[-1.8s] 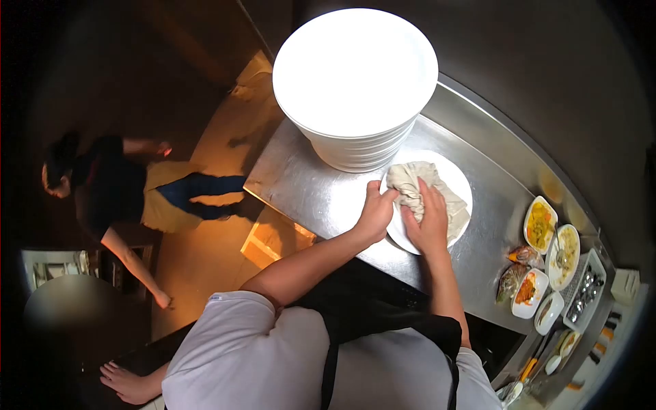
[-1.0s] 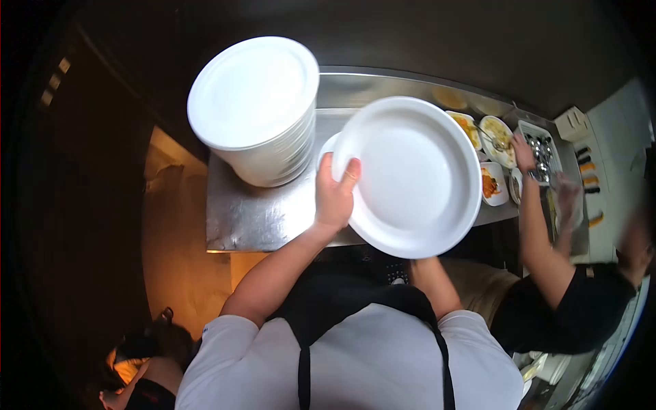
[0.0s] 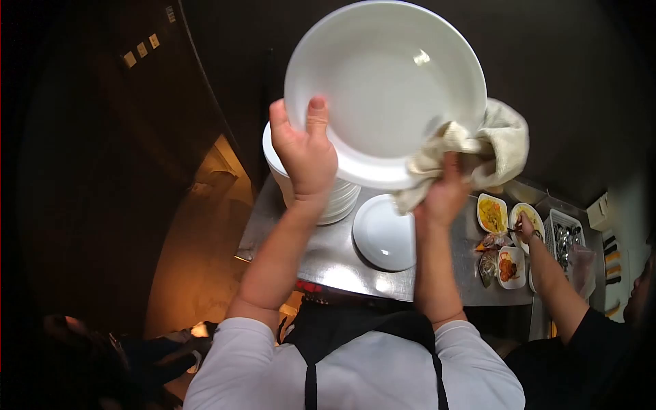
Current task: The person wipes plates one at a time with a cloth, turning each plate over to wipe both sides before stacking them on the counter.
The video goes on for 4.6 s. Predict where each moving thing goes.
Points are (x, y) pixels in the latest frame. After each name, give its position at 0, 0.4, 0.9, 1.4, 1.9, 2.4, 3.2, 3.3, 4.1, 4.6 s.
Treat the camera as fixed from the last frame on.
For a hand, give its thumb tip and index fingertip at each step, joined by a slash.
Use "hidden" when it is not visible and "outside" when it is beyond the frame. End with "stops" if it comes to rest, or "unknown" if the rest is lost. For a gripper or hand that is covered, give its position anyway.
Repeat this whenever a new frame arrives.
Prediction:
cream cloth: (477, 152) (444, 130) (415, 131) (400, 188) (433, 200) (444, 197) (414, 207) (408, 207) (452, 120) (374, 153)
white round plate: (385, 94) (354, 83) (333, 106) (271, 128) (282, 144) (318, 138) stops
white round plate: (387, 232) (387, 232) (387, 232) (387, 232) (387, 232) (387, 232) (389, 227) (389, 226) (419, 158) (378, 97)
left hand: (321, 100)/(311, 103) (293, 96)/(278, 83) (267, 133)/(274, 116) (238, 150)/(236, 139) (264, 164)/(249, 152) (284, 171)/(265, 163) (364, 230)/(354, 226) (366, 227)/(358, 223) (409, 160)/(403, 138) (317, 112)/(330, 98)
right hand: (451, 148)/(452, 132) (419, 118)/(427, 109) (390, 134)/(400, 118) (400, 187)/(401, 175) (441, 195)/(443, 185) (437, 197)/(446, 190) (411, 223)/(423, 210) (407, 223)/(418, 211) (421, 150)/(434, 125) (380, 169)/(388, 137)

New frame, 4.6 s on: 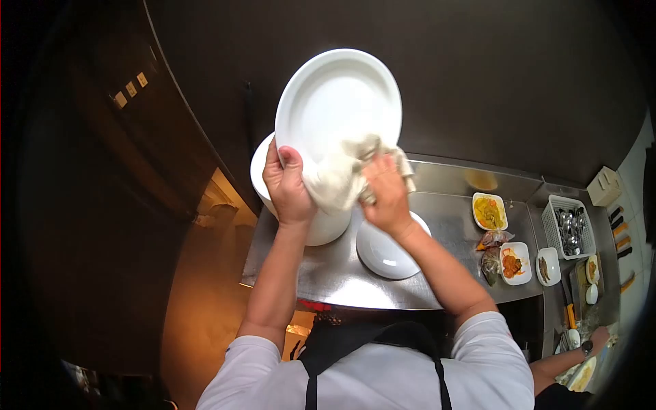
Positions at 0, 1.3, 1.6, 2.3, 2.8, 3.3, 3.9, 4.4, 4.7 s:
cream cloth: (351, 172) (420, 36) (424, 114) (418, 111) (389, 144) (327, 218) (398, 201) (417, 205) (440, 203)
white round plate: (338, 121) (376, 148) (311, 86) (315, 79) (307, 119) (258, 137) (272, 168) (300, 160) (300, 160)
left hand: (285, 143)/(297, 128) (322, 122)/(326, 122) (256, 106)/(257, 111) (267, 108)/(261, 97) (267, 165)/(267, 148) (221, 170)/(221, 159) (255, 193)/(242, 180) (263, 188)/(233, 188) (357, 258)/(348, 258)
right hand: (359, 187)/(361, 155) (403, 109)/(388, 88) (403, 145)/(393, 126) (374, 116)/(390, 103) (368, 151)/(379, 132) (319, 238)/(321, 216) (398, 205)/(401, 193) (420, 203)/(422, 193) (446, 197)/(448, 188)

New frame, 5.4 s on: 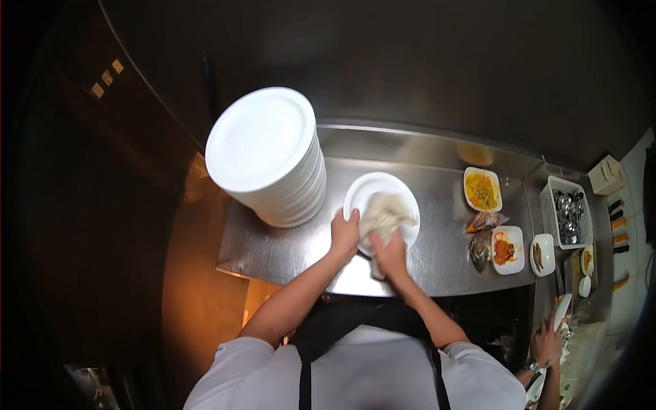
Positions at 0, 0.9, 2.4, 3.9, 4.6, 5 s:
cream cloth: (384, 220) (392, 93) (457, 172) (386, 305) (420, 199) (365, 295)
white round plate: (380, 212) (304, 141) (207, 233) (477, 254) (392, 279) (407, 227)
left hand: (358, 213)/(353, 207) (329, 159)/(320, 132) (226, 196)/(229, 172) unknown
right hand: (373, 235)/(381, 223) (358, 125)/(361, 101) (412, 217)/(425, 185) (396, 294)/(419, 263) (402, 241)/(399, 224) (374, 300)/(382, 258)

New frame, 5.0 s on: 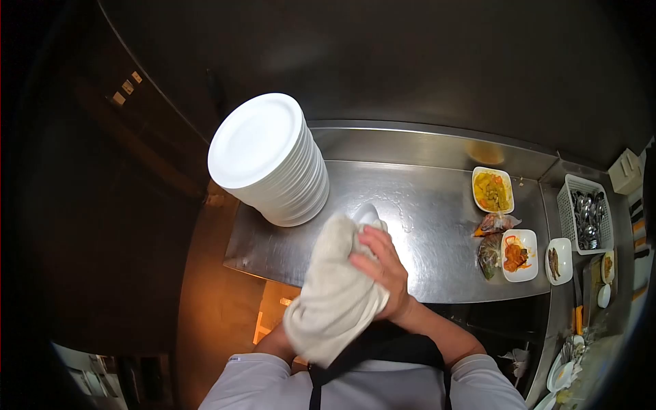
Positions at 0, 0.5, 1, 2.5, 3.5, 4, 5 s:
cream cloth: (333, 289) (372, 293) (370, 327) (358, 346) (389, 256) (377, 214) (462, 186)
white round plate: (366, 217) (334, 272) (341, 275) (349, 275) (355, 315) (343, 290) (373, 179)
right hand: (345, 296)/(351, 253) (352, 311)/(357, 289) (351, 330)/(355, 314) (350, 330)/(351, 322) (363, 292)/(363, 264) (367, 276)/(369, 234) (434, 194)/(441, 177)

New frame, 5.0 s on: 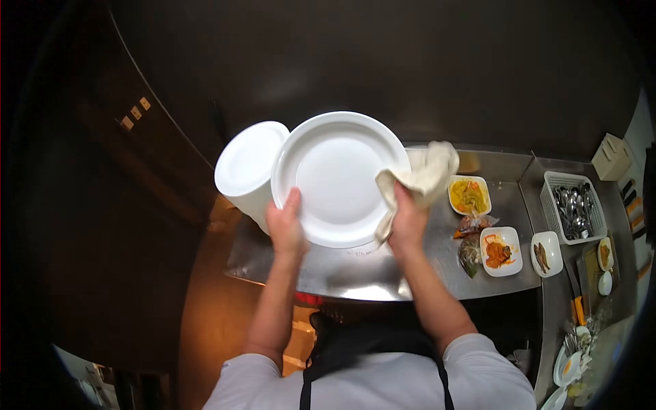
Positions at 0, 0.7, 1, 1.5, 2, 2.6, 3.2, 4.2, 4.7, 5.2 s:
cream cloth: (418, 181) (404, 188) (408, 191) (410, 192) (403, 188) (392, 201) (353, 227) (314, 202) (300, 239) (352, 268)
white round plate: (341, 179) (351, 161) (356, 168) (350, 176) (336, 193) (329, 203) (313, 193) (329, 270) (272, 288) (222, 192)
left hand: (295, 189)/(297, 180) (359, 242)/(357, 210) (360, 241)/(357, 225) (269, 240)/(283, 200) (272, 228)/(289, 200) (278, 223)/(285, 210) (273, 226)/(282, 210) (294, 264)/(296, 257) (232, 290)/(231, 278) (193, 211)/(197, 206)
right hand: (393, 189)/(401, 176) (391, 181)/(392, 171) (396, 188)/(397, 178) (394, 191)/(395, 179) (382, 200)/(385, 185) (373, 205)/(377, 193) (334, 224)/(339, 214) (326, 234)/(322, 221) (324, 261)/(314, 235) (344, 290)/(347, 276)

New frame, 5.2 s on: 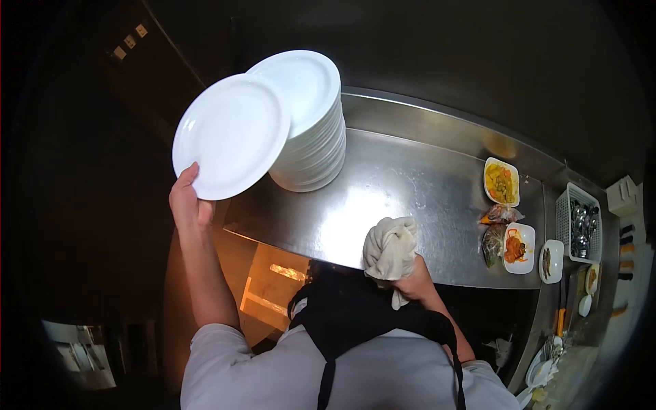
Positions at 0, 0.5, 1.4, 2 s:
cream cloth: (391, 249) (339, 218) (257, 210) (253, 257)
white round plate: (232, 136) (261, 119) (304, 104) (304, 104)
left hand: (193, 164)/(198, 155) (211, 136)/(216, 120) (246, 220)/(255, 203) (244, 266)/(244, 254)
right hand: (380, 274)/(382, 256) (324, 241)/(332, 222) (252, 246)/(263, 219) (280, 220)/(269, 232)

